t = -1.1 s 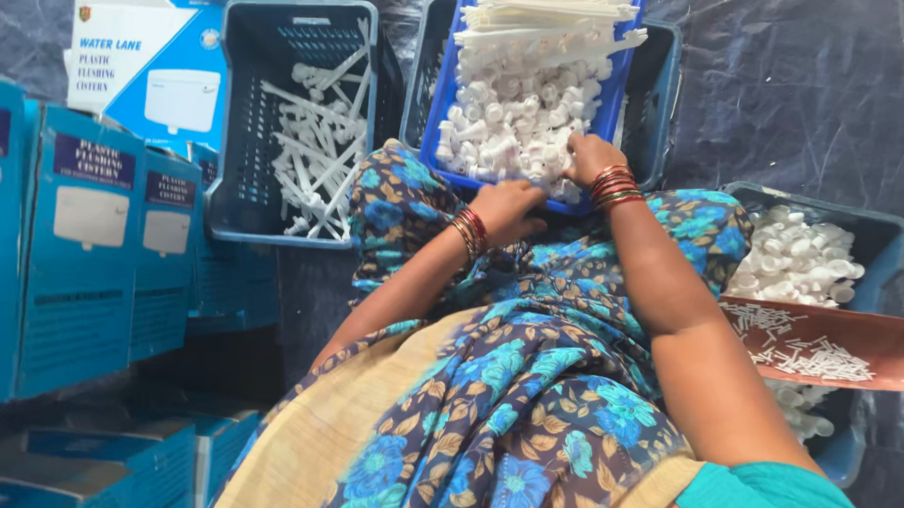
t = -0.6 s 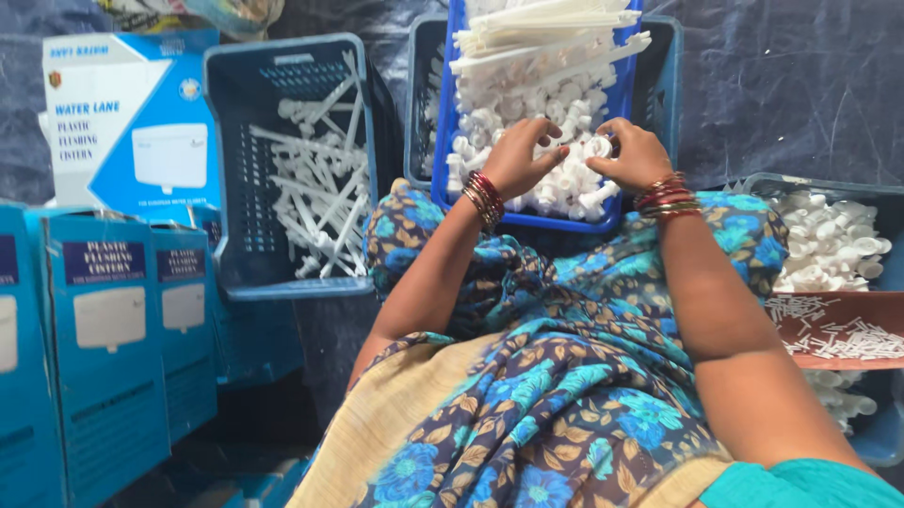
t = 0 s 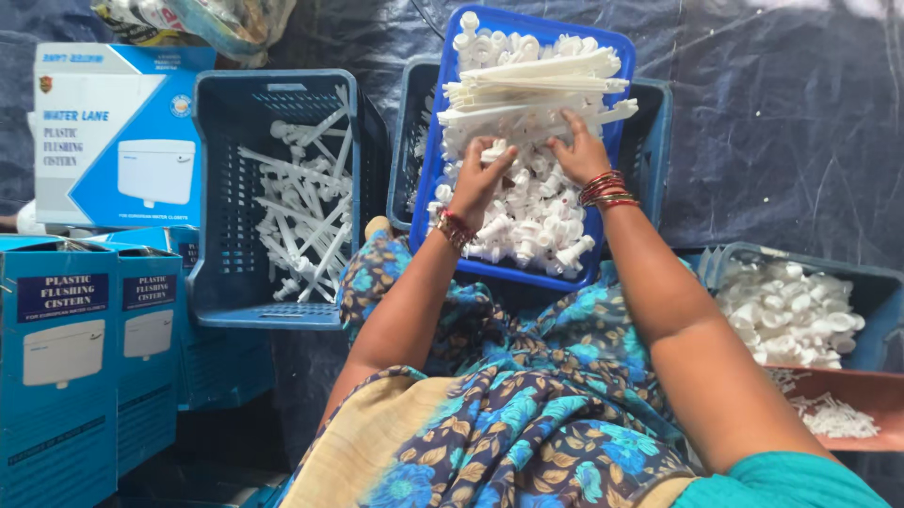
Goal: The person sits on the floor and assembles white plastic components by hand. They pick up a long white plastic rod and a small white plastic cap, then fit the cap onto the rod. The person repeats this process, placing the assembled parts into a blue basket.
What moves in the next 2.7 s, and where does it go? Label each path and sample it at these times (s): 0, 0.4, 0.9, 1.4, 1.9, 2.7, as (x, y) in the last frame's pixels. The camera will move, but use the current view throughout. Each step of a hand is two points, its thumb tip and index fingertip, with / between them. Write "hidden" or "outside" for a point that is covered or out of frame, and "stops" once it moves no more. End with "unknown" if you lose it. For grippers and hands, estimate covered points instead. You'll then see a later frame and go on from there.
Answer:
long white plastic rod: (554, 124) (564, 145) (597, 149) (576, 157) (566, 181) (592, 186)
small white plastic cap: (493, 151) (480, 168) (503, 174) (487, 146) (516, 159) (529, 173)
left hand: (513, 153)/(505, 143) (492, 174)/(492, 161) (516, 170)/(514, 162) (497, 150)/(497, 138) (533, 163)/(527, 150) (537, 187)/(531, 162)
right hand: (540, 134)/(561, 102) (546, 137)/(571, 118) (577, 130)/(603, 137) (566, 159)/(562, 137) (557, 168)/(557, 149) (547, 185)/(542, 166)

